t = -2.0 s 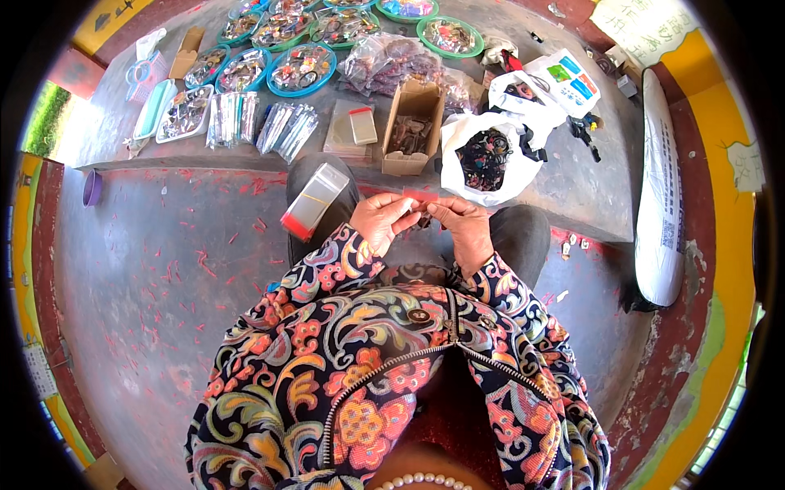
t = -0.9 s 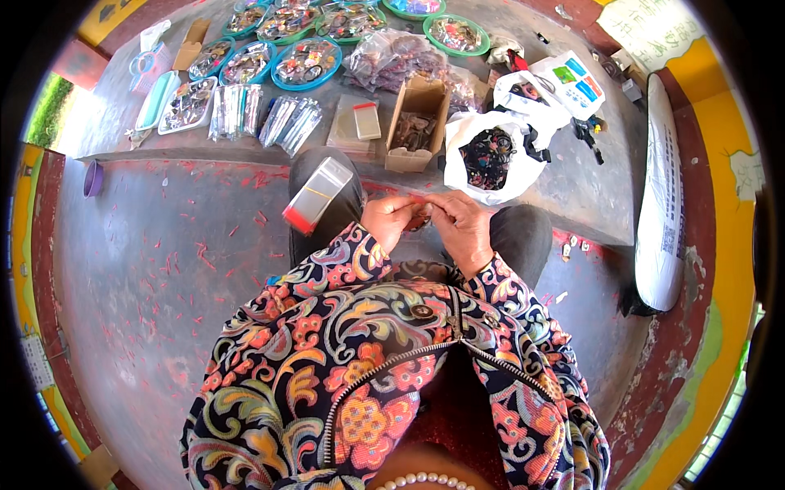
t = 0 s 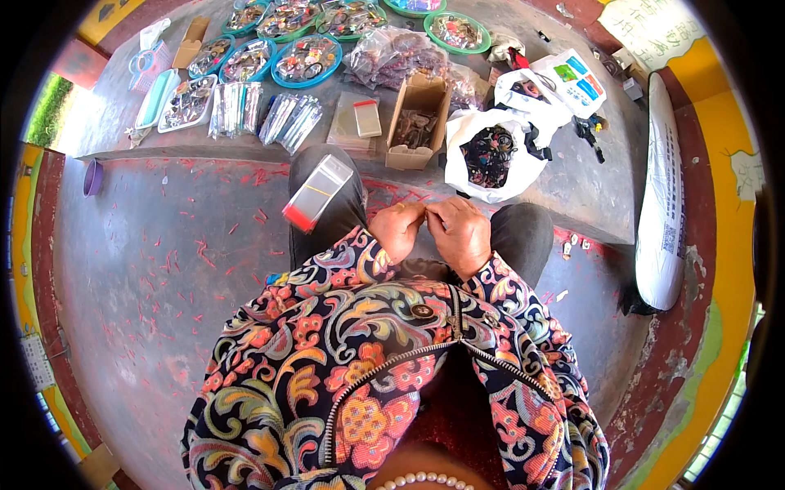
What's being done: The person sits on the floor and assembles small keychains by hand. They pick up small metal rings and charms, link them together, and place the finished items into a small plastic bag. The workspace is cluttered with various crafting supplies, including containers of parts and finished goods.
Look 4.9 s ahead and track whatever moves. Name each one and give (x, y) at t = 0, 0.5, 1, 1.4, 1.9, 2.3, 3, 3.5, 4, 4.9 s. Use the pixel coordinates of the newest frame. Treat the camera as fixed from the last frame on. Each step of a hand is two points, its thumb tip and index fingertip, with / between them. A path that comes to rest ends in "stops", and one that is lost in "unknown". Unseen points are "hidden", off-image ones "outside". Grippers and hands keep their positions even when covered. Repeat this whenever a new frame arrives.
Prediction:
left hand: (421, 218)/(428, 211) (420, 222)/(428, 213) (419, 222)/(429, 215) (421, 221)/(427, 213) (420, 216)/(426, 213) (414, 204)/(424, 208) (412, 208)/(422, 212) (417, 199)/(429, 202) (421, 207)/(428, 207) (418, 209)/(428, 211)
right hand: (435, 214)/(434, 208) (434, 217)/(434, 213) (434, 217)/(435, 216) (434, 218)/(434, 213) (439, 213)/(439, 209) (482, 198)/(480, 198) (592, 262)/(588, 262) (487, 207)/(480, 201) (441, 213)/(439, 215) (443, 220)/(437, 214)

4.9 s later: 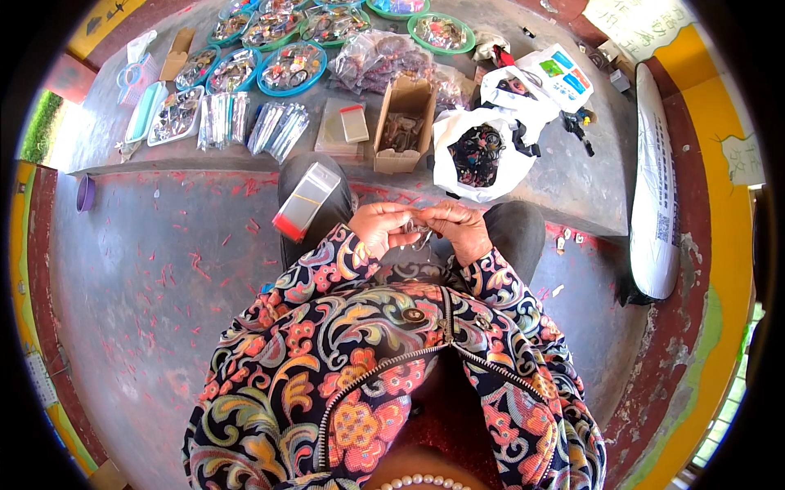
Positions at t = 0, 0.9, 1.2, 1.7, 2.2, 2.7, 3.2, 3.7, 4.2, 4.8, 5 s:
metal keychain in a small clear bag: (417, 232) (413, 221) (415, 222) (421, 221) (420, 229) (420, 228) (411, 213) (415, 217) (421, 220) (419, 227) (422, 215)
left hand: (405, 212)/(416, 213) (402, 206)/(408, 205) (406, 207)/(414, 205) (409, 207)/(420, 207) (418, 214)/(419, 216) (416, 211)/(418, 218) (401, 190)/(406, 197) (405, 197)/(411, 202) (413, 204)/(419, 208) (417, 214)/(419, 220) (410, 200)/(417, 212)
right hand: (431, 222)/(424, 215) (437, 213)/(429, 200) (427, 214)/(421, 206) (435, 212)/(433, 212) (431, 214)/(429, 216) (435, 208)/(432, 212) (427, 208)/(420, 219) (423, 217)/(418, 221) (434, 210)/(432, 209) (432, 214)/(429, 215) (442, 205)/(440, 210)

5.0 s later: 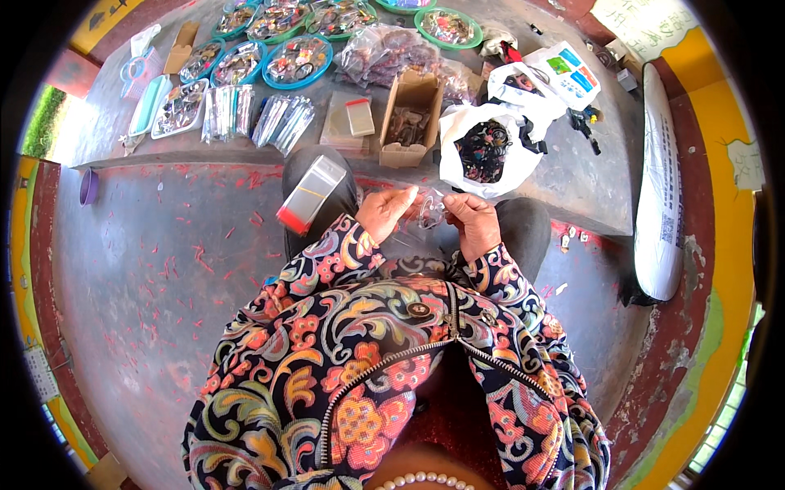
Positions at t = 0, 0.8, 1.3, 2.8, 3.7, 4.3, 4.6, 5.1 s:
left hand: (416, 194)/(423, 207) (423, 227)/(419, 226) (410, 211)/(414, 210) (320, 198)/(305, 171) (320, 217)/(302, 187) stops
right hand: (448, 200)/(446, 205) (441, 208)/(439, 208) (448, 204)/(446, 205) (347, 171)/(355, 188) (339, 182)/(346, 179) (336, 186)/(337, 176) (337, 184)/(338, 173) (331, 185)/(335, 180)

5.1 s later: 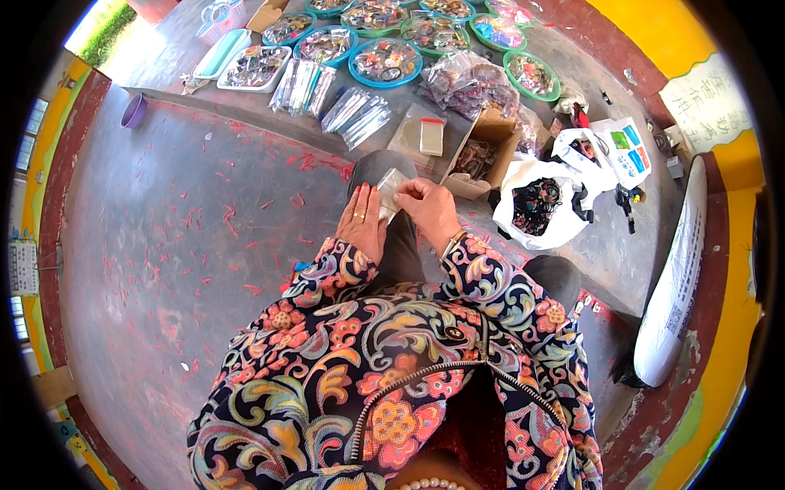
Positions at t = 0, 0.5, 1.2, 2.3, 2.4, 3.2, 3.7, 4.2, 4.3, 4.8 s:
small clear plastic bag with red strip: (390, 192) (392, 194) (396, 192) (470, 204) (473, 202) (481, 241) stops
right hand: (401, 196)/(405, 192) (408, 186)/(406, 190) (424, 177)/(419, 182) (481, 231)/(475, 229) (479, 234)/(470, 232) (487, 248)/(481, 246) (487, 250)/(483, 249) (485, 251)/(483, 252) stops

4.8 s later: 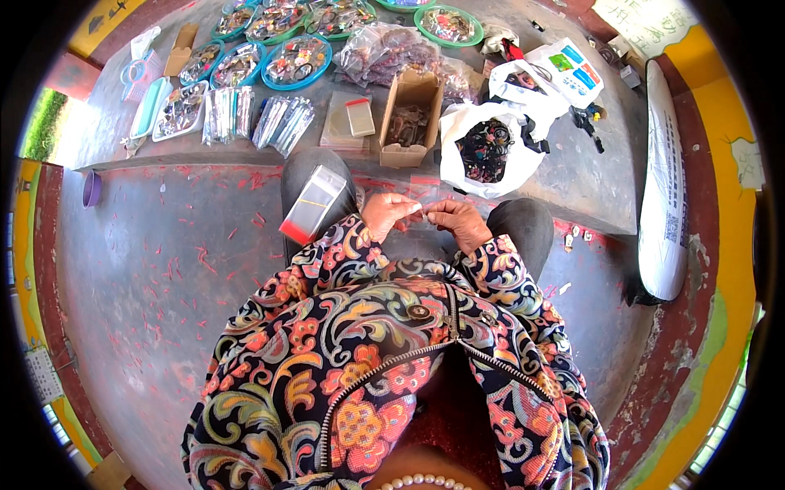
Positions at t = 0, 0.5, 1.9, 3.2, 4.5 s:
small clear plastic bag with red strip: (423, 202) (424, 204) (422, 203) (411, 219) (425, 199)
left hand: (416, 206)/(418, 208) (416, 208)/(417, 211) (422, 215)/(423, 216) (412, 210)/(427, 225) (414, 204)/(411, 205)
right hand: (431, 215)/(430, 214) (429, 218)/(427, 218) (426, 224)/(429, 221) (423, 211)/(414, 195) (446, 195)/(442, 190)

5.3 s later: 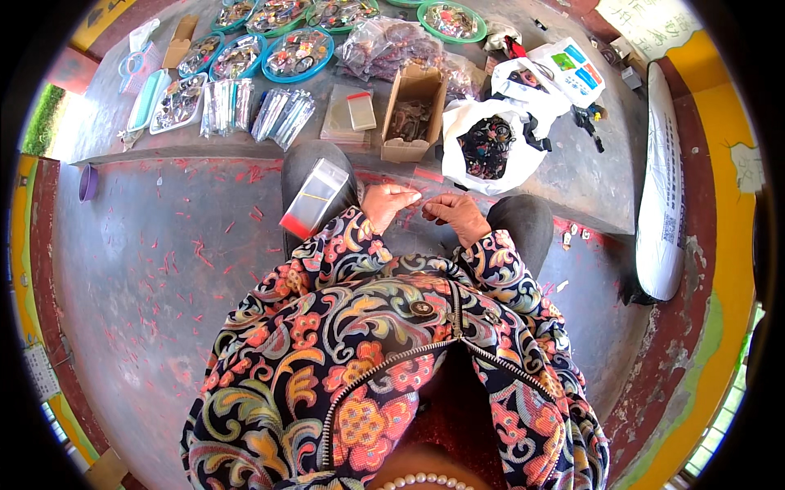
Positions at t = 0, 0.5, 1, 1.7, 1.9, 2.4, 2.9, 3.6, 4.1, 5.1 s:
left hand: (415, 197)/(418, 196) (416, 198)/(417, 198) (420, 203)/(417, 203) (424, 210)/(418, 208) (427, 213)/(424, 207) (423, 228)/(424, 225) (423, 230)/(426, 221) (424, 224)/(425, 224) (413, 197)/(419, 189) (405, 198)/(411, 199)
right hand: (429, 206)/(425, 209) (425, 209)/(420, 210) (441, 200)/(438, 187) (433, 207)/(434, 200) (435, 207)/(435, 203) (431, 216)/(429, 217) (430, 217)/(430, 222) (435, 213)/(431, 211) (430, 211)/(428, 200) (447, 184)/(441, 176)

